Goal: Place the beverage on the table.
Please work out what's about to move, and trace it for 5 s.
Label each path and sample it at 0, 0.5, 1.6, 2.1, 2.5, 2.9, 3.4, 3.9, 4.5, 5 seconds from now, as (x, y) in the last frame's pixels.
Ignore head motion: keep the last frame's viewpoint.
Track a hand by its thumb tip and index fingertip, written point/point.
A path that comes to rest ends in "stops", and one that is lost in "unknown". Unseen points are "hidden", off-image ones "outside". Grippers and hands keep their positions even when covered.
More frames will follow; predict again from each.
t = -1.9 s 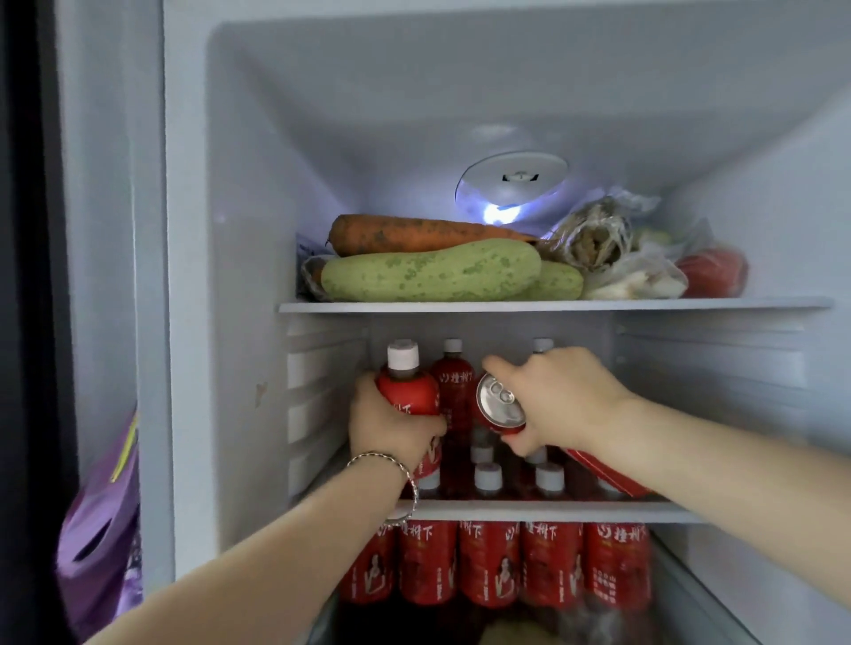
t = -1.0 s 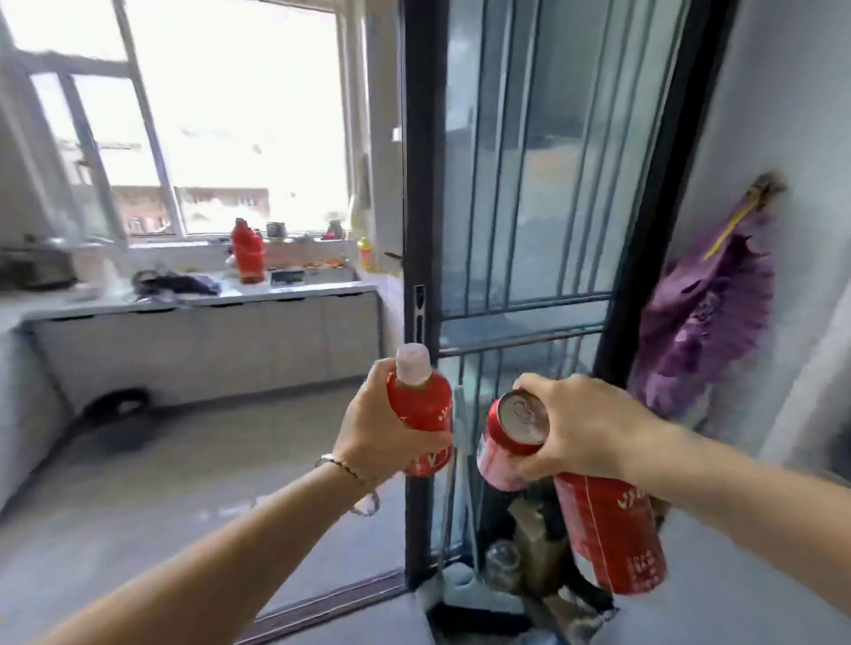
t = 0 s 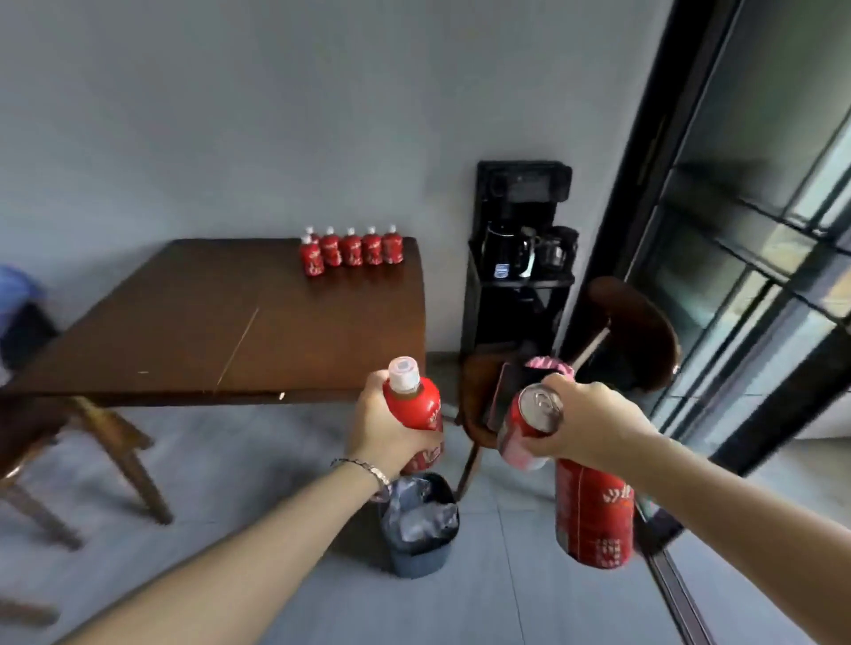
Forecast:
red juice bottle with white cap: (414, 412) (257, 315) (325, 248) (319, 253) stops
red drink can: (529, 426) (342, 326) (349, 262) (347, 259) (345, 261) (345, 261) (351, 263) (349, 257) (339, 255) (339, 255)
red juice bottle with white cap: (594, 505) (365, 355) (354, 274) (347, 272) (341, 277) (363, 254) stops
left hand: (443, 431)/(405, 381) (279, 325)/(250, 291) (334, 254)/(325, 241) (326, 261)/(332, 241) (320, 261)/(330, 248) (335, 257)/(338, 244) (342, 267)/(345, 251) (348, 250)/(349, 239) (365, 234)/(363, 236) (371, 246)/(370, 231)
right hand: (514, 440)/(534, 393) (316, 326)/(341, 303) (336, 256)/(350, 249) (331, 253)/(349, 245) (328, 255)/(353, 247) (362, 237)/(368, 226) (359, 221)/(365, 217) (358, 239)/(356, 238) (352, 265)/(370, 261) (370, 238)/(383, 227)

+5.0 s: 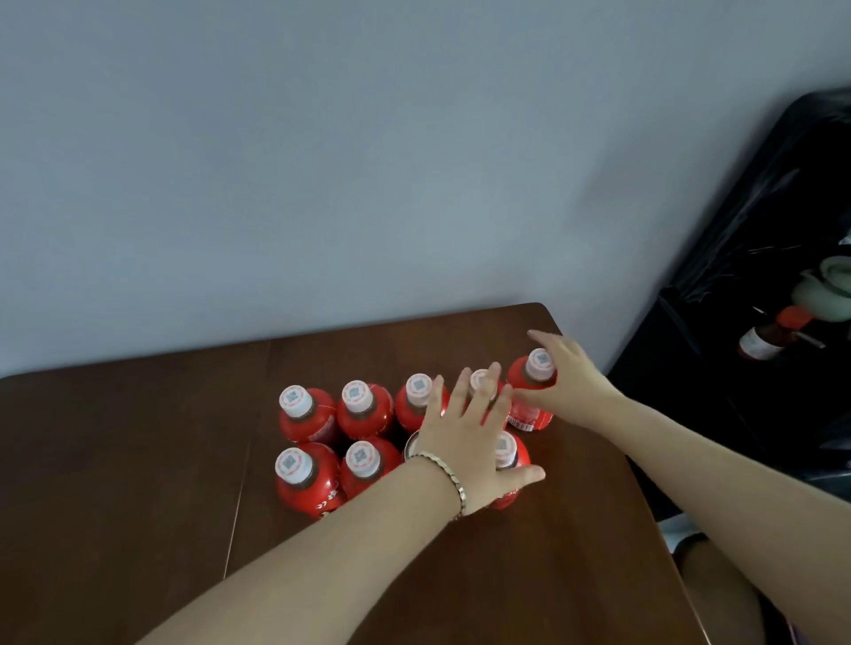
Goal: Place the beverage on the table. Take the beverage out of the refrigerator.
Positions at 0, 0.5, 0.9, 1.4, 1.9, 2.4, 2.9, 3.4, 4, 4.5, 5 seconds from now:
left hand: (540, 462)/(510, 376) (524, 437)/(507, 374) (462, 532)/(461, 539) unknown
right hand: (508, 391)/(528, 334) (516, 393)/(534, 345) (570, 571)/(562, 559) unknown

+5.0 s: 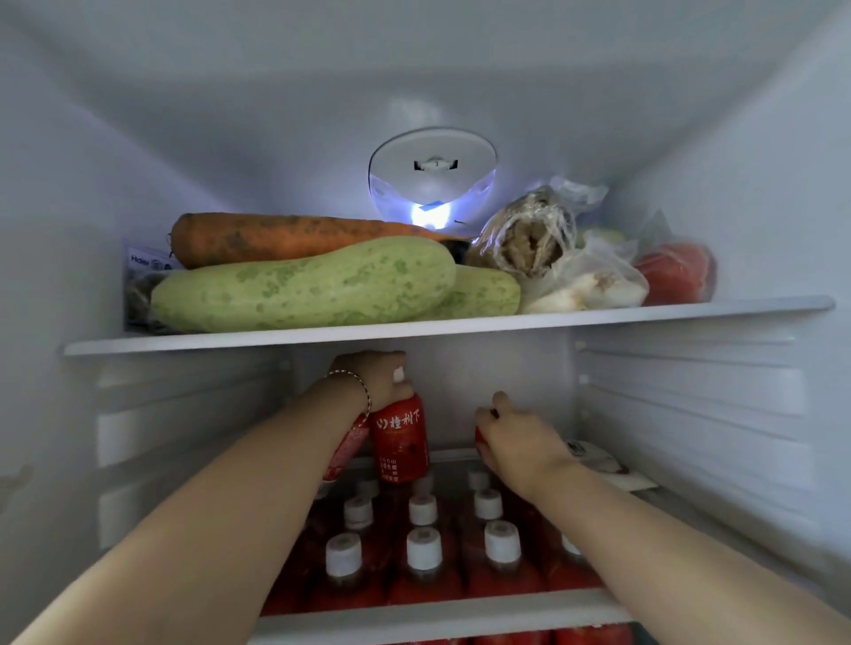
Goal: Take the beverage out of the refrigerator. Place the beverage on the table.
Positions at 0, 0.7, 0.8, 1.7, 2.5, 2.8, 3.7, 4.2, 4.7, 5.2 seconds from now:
red juice bottle with white cap: (346, 448) (217, 519) (181, 543) hidden hidden hidden hidden hidden hidden hidden
red juice bottle with white cap: (399, 428) (412, 502) (397, 543) hidden hidden hidden hidden hidden hidden hidden
red juice bottle with white cap: (489, 446) (484, 493) (495, 527) hidden hidden hidden hidden hidden hidden hidden
left hand: (413, 384)/(400, 375) (440, 466)/(403, 428) (430, 474)/(386, 439) unknown
right hand: (486, 434)/(481, 415) (504, 506)/(473, 477) (516, 550)/(484, 515) unknown

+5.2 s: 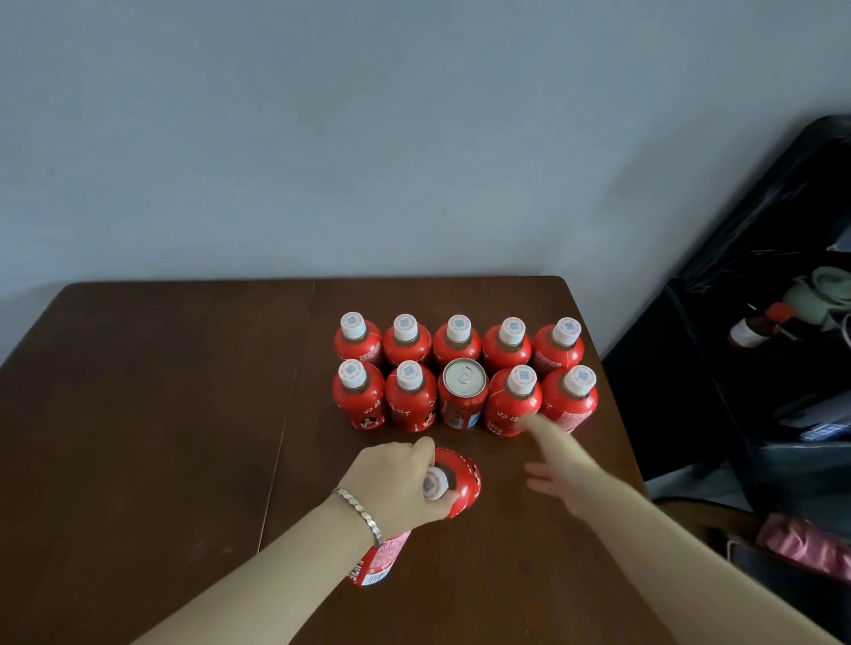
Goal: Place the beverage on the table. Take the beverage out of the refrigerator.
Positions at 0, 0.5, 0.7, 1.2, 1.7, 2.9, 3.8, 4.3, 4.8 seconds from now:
red juice bottle with white cap: (380, 552) (361, 500) (347, 460) (351, 443) (330, 469) hidden hidden hidden hidden
red juice bottle with white cap: (452, 483) (411, 461) (406, 448) (404, 443) (399, 463) hidden hidden hidden hidden
left hand: (460, 482)/(434, 454) (404, 467)/(384, 441) (369, 456)/(345, 409) (374, 433)/(340, 416) (357, 540)/(316, 569) unknown
right hand: (505, 422)/(523, 427) (382, 489)/(415, 432) (371, 467)/(425, 416) (371, 469)/(425, 418) (420, 531)/(437, 518) unknown

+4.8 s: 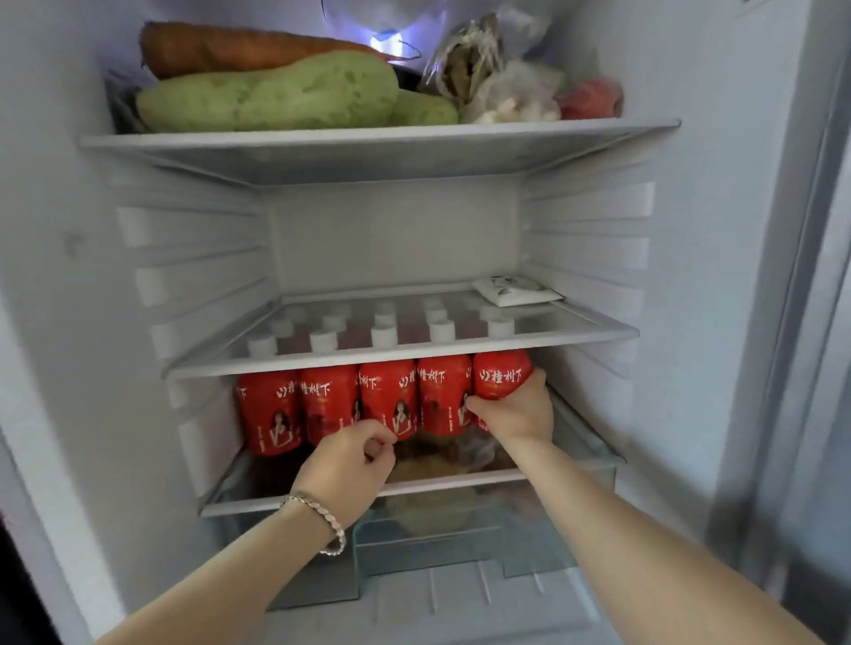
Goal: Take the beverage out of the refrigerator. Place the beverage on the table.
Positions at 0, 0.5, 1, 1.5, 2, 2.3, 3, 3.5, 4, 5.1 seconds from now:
red juice bottle with white cap: (501, 376) (449, 435) (346, 471) (347, 478) (290, 604) (211, 623) (200, 607) (222, 599) outside hidden
red juice bottle with white cap: (444, 388) (444, 388) (446, 384) (471, 428) (374, 487) (335, 530) (314, 529) (333, 529) outside hidden
red juice bottle with white cap: (388, 392) (388, 392) (388, 392) (388, 392) (388, 392) (388, 392) (435, 436) (434, 455) (382, 623) hidden
left hand: (388, 447)/(402, 441) (463, 416)/(452, 364) (379, 389)/(359, 403) (391, 369)/(355, 402) (392, 530)/(354, 455) (336, 474)/(272, 491) (330, 486)/(274, 496) (353, 486)/(297, 490) (298, 570)/(217, 589) unknown
right hand: (462, 400)/(511, 377) (404, 490)/(462, 415) (410, 383)/(458, 347) (425, 454)/(476, 388) (352, 570)/(358, 441) (356, 432)/(369, 401) (392, 435)/(429, 376) (410, 407)/(428, 409) (286, 569)/(331, 548) unknown

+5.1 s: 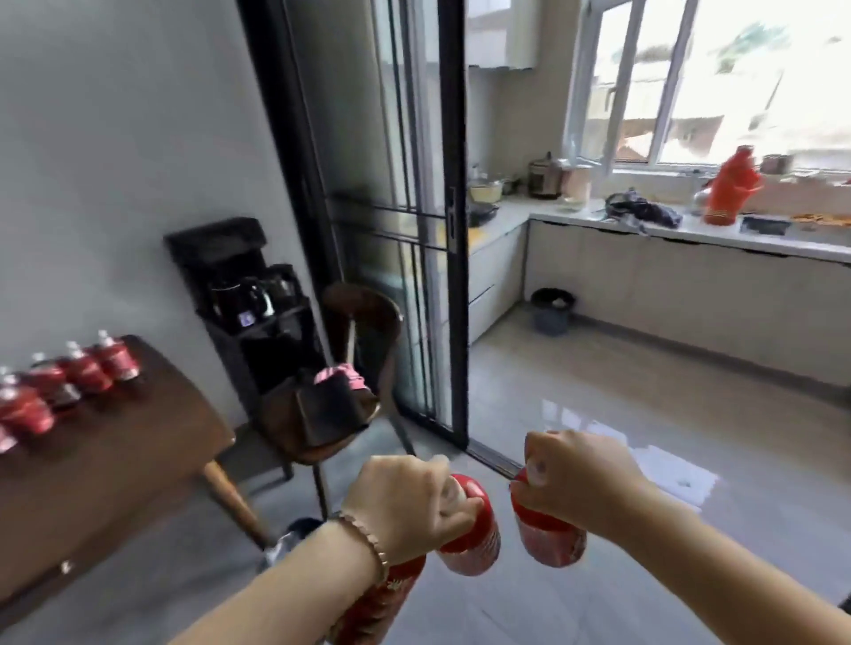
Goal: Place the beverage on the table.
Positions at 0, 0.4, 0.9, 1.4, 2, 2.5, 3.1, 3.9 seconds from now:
red juice bottle with white cap: (379, 598) outside outside outside outside (26, 387) (73, 372) (47, 366)
red juice bottle with white cap: (467, 524) (92, 478) outside outside outside (53, 363) (105, 364) (73, 353)
red juice bottle with white cap: (548, 519) (202, 449) (92, 400) (65, 407) (36, 399) stops
left hand: (484, 500)/(439, 483) (111, 450)/(61, 465) outside outside outside (73, 366)/(57, 366) (84, 399)/(75, 381) (56, 382)/(57, 388)
right hand: (502, 470)/(520, 450) (160, 423)/(186, 411) (50, 392)/(69, 380) (44, 391)/(60, 387) (13, 387)/(26, 385) (67, 394)/(64, 374) (103, 386)/(126, 363) (99, 386)/(114, 384)

